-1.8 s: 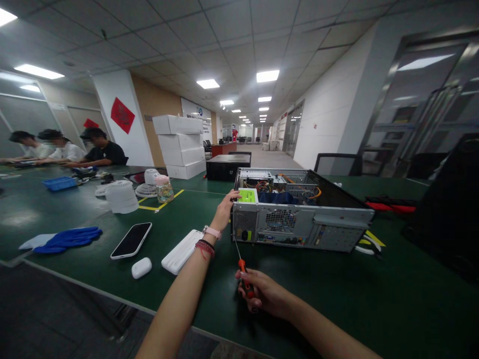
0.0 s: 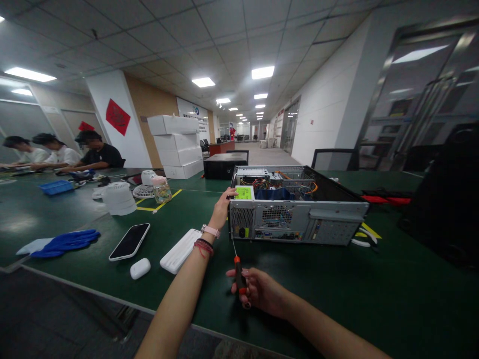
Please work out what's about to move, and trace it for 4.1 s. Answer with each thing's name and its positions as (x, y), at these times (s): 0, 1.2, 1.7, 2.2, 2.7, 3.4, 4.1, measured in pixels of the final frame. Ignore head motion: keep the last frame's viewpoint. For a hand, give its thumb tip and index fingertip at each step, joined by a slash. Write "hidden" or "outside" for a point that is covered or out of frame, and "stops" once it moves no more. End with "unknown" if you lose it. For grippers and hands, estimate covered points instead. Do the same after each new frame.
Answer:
right hand: (243, 272)/(228, 274) (238, 276)/(236, 277) (238, 276)/(240, 277) (240, 272)/(234, 274) (240, 275)/(230, 273) (238, 274)/(236, 277) (238, 272)/(235, 281)

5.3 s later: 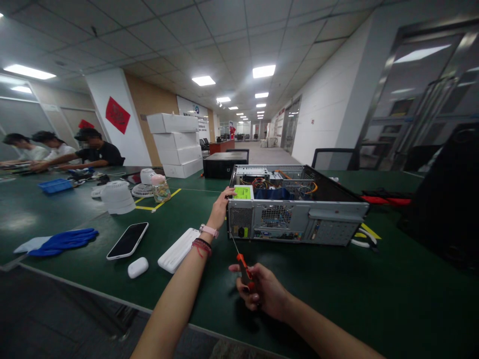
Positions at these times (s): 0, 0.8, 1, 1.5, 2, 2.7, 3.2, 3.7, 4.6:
right hand: (248, 269)/(232, 269) (235, 277)/(234, 278) (235, 280)/(237, 280) (242, 273)/(228, 276) (237, 275)/(232, 277) (236, 275)/(238, 278) (240, 271)/(229, 277) (238, 272)/(234, 280) (239, 270)/(230, 275)

